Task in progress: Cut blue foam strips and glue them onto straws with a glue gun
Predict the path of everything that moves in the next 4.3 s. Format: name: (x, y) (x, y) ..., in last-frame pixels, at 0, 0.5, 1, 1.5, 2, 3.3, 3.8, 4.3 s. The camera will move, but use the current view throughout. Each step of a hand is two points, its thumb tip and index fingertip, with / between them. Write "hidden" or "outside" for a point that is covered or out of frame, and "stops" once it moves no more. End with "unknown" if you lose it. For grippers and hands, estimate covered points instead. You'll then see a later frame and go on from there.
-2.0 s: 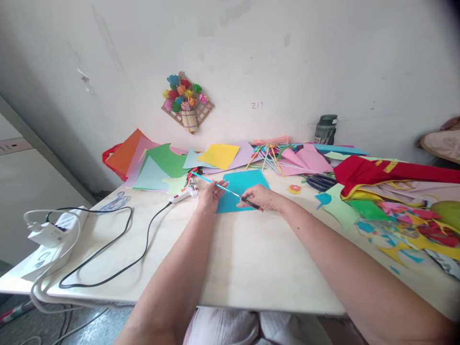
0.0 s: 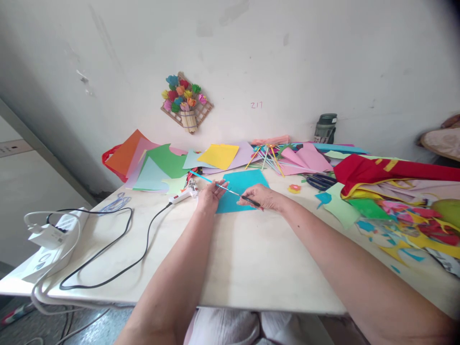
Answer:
black-handled scissors: (247, 198) (259, 190) (252, 195) (252, 199) stops
blue straw: (214, 183) (203, 179) (208, 177) (218, 177) (216, 177) (211, 179) (214, 178) (210, 178)
left hand: (216, 181)/(217, 182) (208, 177)/(209, 179) (218, 178)/(216, 180) (229, 181)/(226, 183) (230, 180)/(227, 184) (226, 180)/(223, 183) (227, 180)/(226, 182) (217, 178)/(218, 180)
right hand: (238, 203)/(243, 204) (254, 194)/(255, 198) (252, 201)/(254, 194) (242, 190)/(244, 196) (242, 185)/(244, 191) (243, 183)/(240, 188) (242, 187)/(243, 189) (249, 189)/(249, 189)

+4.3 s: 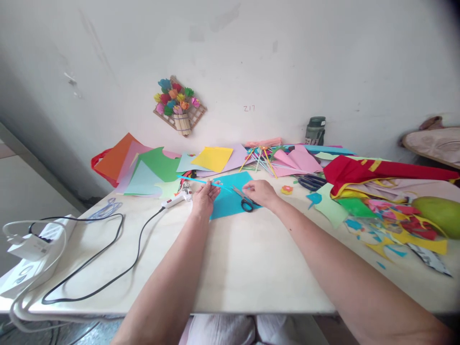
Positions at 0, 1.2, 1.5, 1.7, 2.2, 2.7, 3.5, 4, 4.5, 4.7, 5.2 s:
black-handled scissors: (245, 199) (247, 189) (251, 195) (251, 200) (250, 203) (244, 202) (242, 201) stops
right hand: (243, 192)/(243, 192) (246, 184)/(244, 193) (247, 199)/(252, 203) (247, 201)/(251, 207) (246, 204)/(251, 211) (237, 198)/(240, 208) (235, 197)/(236, 207) (233, 197)/(236, 207) stops

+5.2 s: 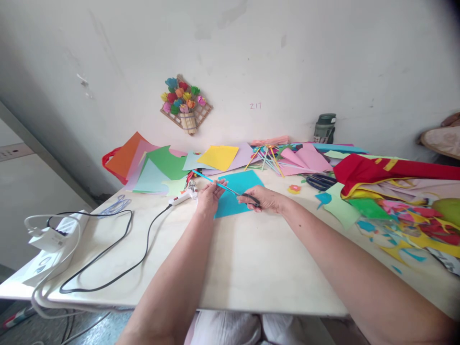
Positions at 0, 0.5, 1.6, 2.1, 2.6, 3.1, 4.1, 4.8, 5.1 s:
right hand: (238, 199)/(241, 205) (236, 200)/(246, 205) (238, 204)/(238, 192) stops

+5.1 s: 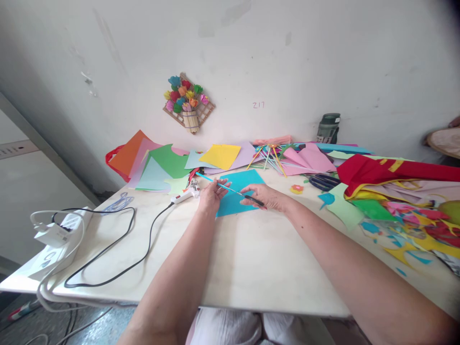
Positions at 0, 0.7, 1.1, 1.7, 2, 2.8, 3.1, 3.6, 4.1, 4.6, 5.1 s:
right hand: (241, 203)/(240, 195) (243, 207)/(242, 193) (242, 204)/(241, 191) (241, 204)/(241, 194) (241, 204)/(244, 194) (240, 203)/(242, 204) stops

